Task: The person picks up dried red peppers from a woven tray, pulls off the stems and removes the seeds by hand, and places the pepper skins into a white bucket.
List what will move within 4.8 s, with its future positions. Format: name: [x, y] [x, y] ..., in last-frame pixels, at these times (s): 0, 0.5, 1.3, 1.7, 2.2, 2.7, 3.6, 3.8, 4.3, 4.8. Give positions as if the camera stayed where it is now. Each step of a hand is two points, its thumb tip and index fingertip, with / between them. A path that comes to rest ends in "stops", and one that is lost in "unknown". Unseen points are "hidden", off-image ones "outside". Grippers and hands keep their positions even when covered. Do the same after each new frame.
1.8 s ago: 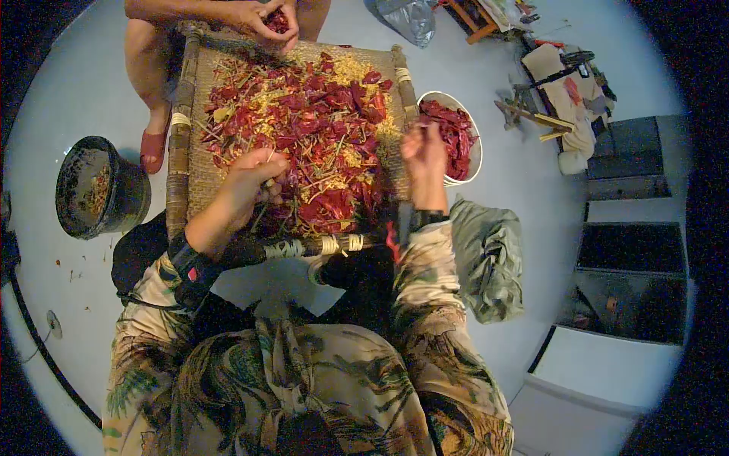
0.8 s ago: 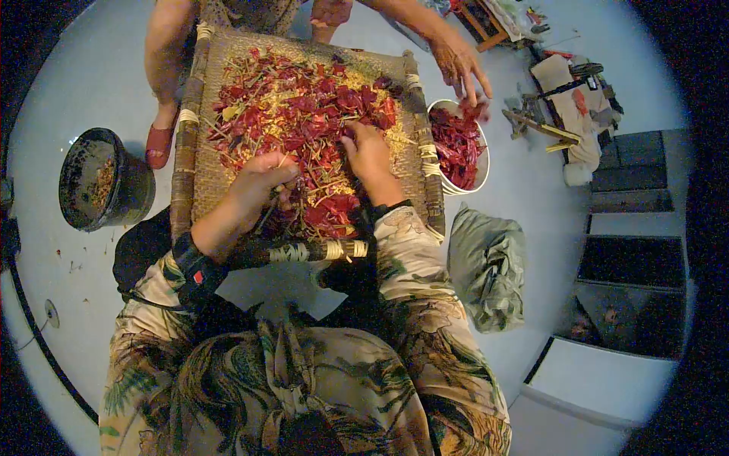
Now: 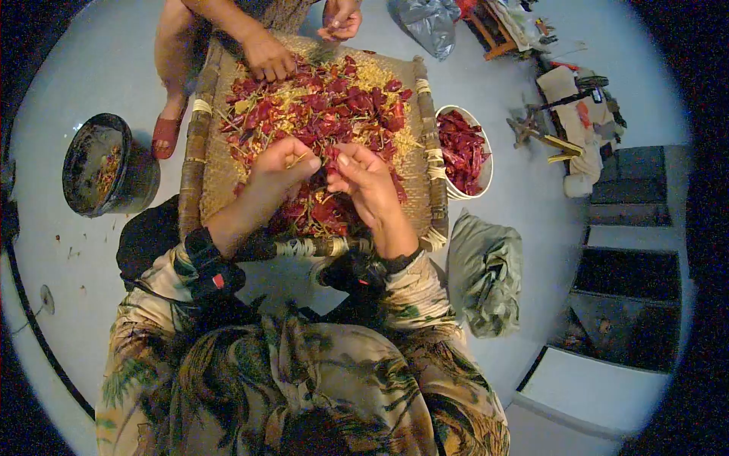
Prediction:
dried red pepper: [333, 158] [324, 164] [322, 167] [326, 172] [313, 176] [396, 149] hidden hidden hidden hidden
dried red pepper: hidden hidden hidden hidden hidden hidden hidden [372, 128] [332, 164] [320, 166]
bunch of pepper stems and cores: hidden hidden hidden hidden hidden [281, 149] [292, 155] [292, 162] hidden hidden
left hand: [318, 161]/[311, 165] [318, 166]/[314, 171] [313, 170]/[309, 165] [316, 173]/[319, 160] [311, 165]/[309, 170] [284, 133]/[277, 147] [297, 143]/[299, 145] [304, 150]/[303, 154] [320, 164]/[320, 159] [315, 159]/[311, 156]
right hand: [341, 158]/[335, 150] [330, 163]/[328, 156] [330, 164]/[320, 167] [334, 167]/[320, 166] [317, 177]/[310, 180] [405, 138]/[399, 141] [388, 129]/[395, 119] [372, 137]/[379, 129] [323, 173]/[328, 158] [319, 174]/[317, 166]

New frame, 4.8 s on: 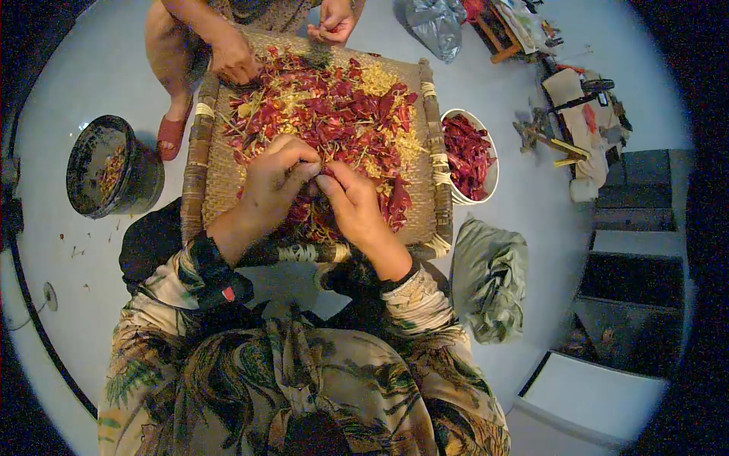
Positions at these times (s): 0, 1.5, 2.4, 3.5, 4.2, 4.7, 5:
dried red pepper: [321, 172] [308, 174] [475, 151] hidden hidden hidden hidden
large dried red pepper: hidden hidden hidden [364, 117] [317, 169] [315, 173] [312, 173]
bunch of pepper stems and cores: hidden hidden [258, 145] [281, 157] [295, 147] [296, 156] [294, 154]
left hand: [316, 166]/[312, 163] [299, 157]/[297, 161] [274, 138]/[283, 134] [286, 153]/[291, 149] [304, 153]/[298, 152] [306, 158]/[300, 159] [303, 156]/[303, 163]
right hand: [321, 181]/[319, 173] [313, 182]/[318, 179] [490, 149]/[482, 137] [362, 130]/[374, 112] [313, 184]/[332, 142] [314, 179]/[321, 176] [313, 181]/[320, 181]

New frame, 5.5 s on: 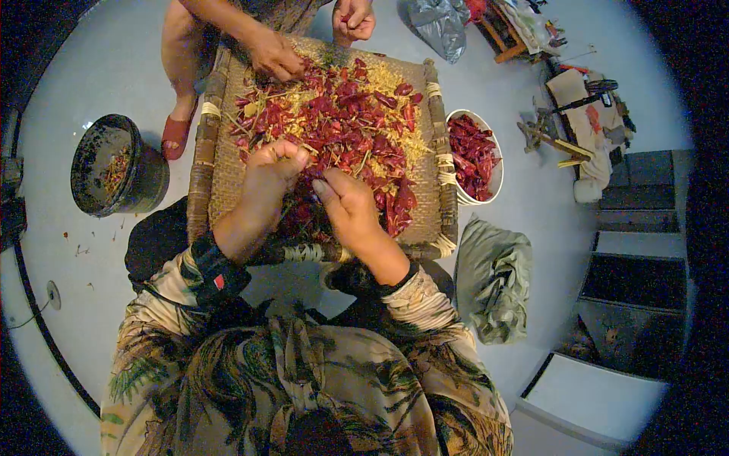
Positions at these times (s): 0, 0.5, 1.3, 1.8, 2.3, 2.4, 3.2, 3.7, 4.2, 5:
large dried red pepper: [316, 174] [327, 175] [322, 184] [343, 168] [344, 167] [346, 165] [362, 159] [373, 158] hidden hidden
dried red pepper: hidden hidden hidden hidden hidden hidden hidden hidden [392, 144] [351, 171]
bunch of pepper stems and cores: [298, 153] [312, 156] [273, 140] [131, 141] hidden hidden hidden hidden hidden hidden
left hand: [307, 157]/[306, 162] [317, 162]/[311, 163] [272, 132]/[274, 138] [126, 129]/[134, 132] [67, 165]/[84, 157] [67, 165]/[84, 156] [340, 190]/[335, 171] [332, 181]/[325, 187] [331, 183]/[326, 185] [341, 164]/[341, 153]
right hand: [318, 185]/[323, 182] [320, 183]/[319, 169] [323, 196]/[326, 192] [328, 171]/[327, 165] [330, 167]/[329, 165] [334, 163]/[334, 162] [352, 165]/[356, 146] [377, 153]/[370, 160] [399, 134]/[407, 132] [359, 174]/[348, 164]

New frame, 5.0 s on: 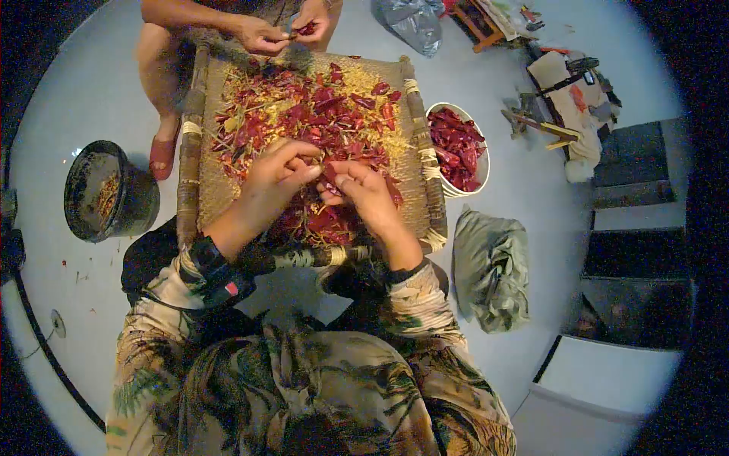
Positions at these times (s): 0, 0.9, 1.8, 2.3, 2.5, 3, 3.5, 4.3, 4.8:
dried red pepper: [329, 176] [318, 183] [349, 161] [461, 143] hidden hidden hidden hidden hidden
small bright red dried pepper: hidden hidden hidden hidden hidden [358, 150] [348, 156] [329, 165] [325, 168]
bunch of pepper stems and cores: hidden hidden [277, 155] [274, 153] [280, 159] [287, 163] [310, 164] hidden hidden
left hand: [317, 170]/[316, 158] [309, 166]/[306, 170] [270, 145]/[273, 140] [268, 141]/[272, 142] [275, 145]/[281, 146] [280, 150]/[286, 151] [311, 164]/[309, 164] [308, 163]/[303, 166] [302, 161]/[304, 168]
right hand: [338, 178]/[328, 168] [318, 189]/[317, 180] [348, 164]/[345, 163] [460, 140]/[448, 136] [381, 147]/[384, 135] [356, 160]/[365, 144] [342, 159]/[334, 159] [320, 171]/[315, 165] [320, 168]/[317, 167]

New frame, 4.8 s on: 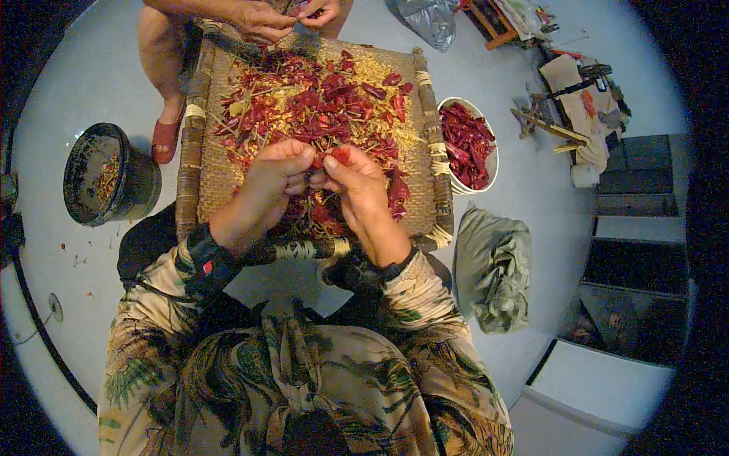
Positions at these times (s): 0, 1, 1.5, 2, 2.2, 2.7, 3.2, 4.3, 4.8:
small bright red dried pepper: [334, 157] [329, 156] [329, 160] [320, 158] [324, 160] [317, 167] [345, 154] [324, 162] [336, 162]
left hand: [309, 149]/[311, 157] [311, 157]/[305, 161] [312, 149]/[310, 158] [303, 145]/[303, 152] [311, 149]/[306, 151] [304, 145]/[306, 158] [300, 134]/[306, 139] [312, 165]/[306, 165] [297, 156]/[293, 161]
right hand: [328, 158]/[325, 156] [318, 160]/[310, 157] [320, 162]/[314, 163] [319, 160]/[308, 155] [319, 163]/[316, 168] [313, 171]/[308, 172] [340, 160]/[327, 155] [330, 167]/[329, 156] [342, 162]/[341, 155]

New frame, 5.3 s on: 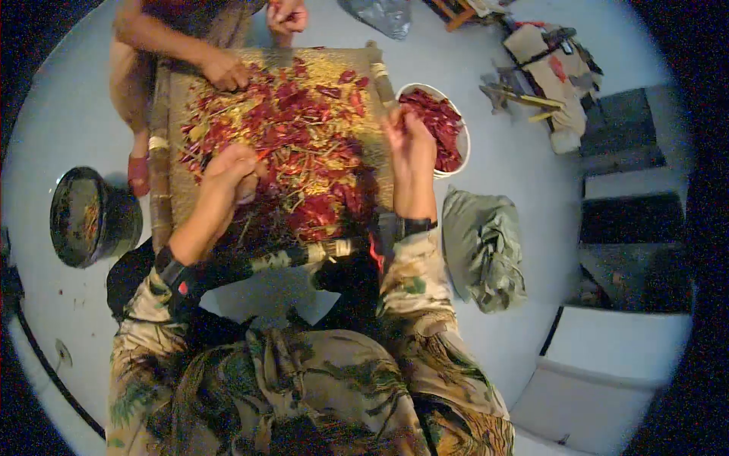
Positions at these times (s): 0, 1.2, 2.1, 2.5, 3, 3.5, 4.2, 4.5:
dark red dried pepper: hidden [360, 172] [289, 167] [289, 176] [282, 180] [281, 181] [283, 176] [294, 178]
bunch of pepper stems and cores: [257, 158] [272, 181] hidden hidden hidden hidden [215, 164] [80, 184]
left hand: [253, 159]/[253, 161] [274, 180]/[267, 184] [271, 173]/[264, 173] [272, 182]/[269, 178] [267, 180]/[265, 176] [270, 176]/[265, 177] [213, 160]/[210, 167] [72, 180]/[79, 178]
right hand: [413, 113]/[404, 104] [351, 185]/[365, 181] [301, 167]/[294, 184] [278, 192]/[282, 147] [276, 192]/[282, 180] [277, 196]/[283, 187] [285, 187]/[285, 175] [284, 184]/[283, 177]

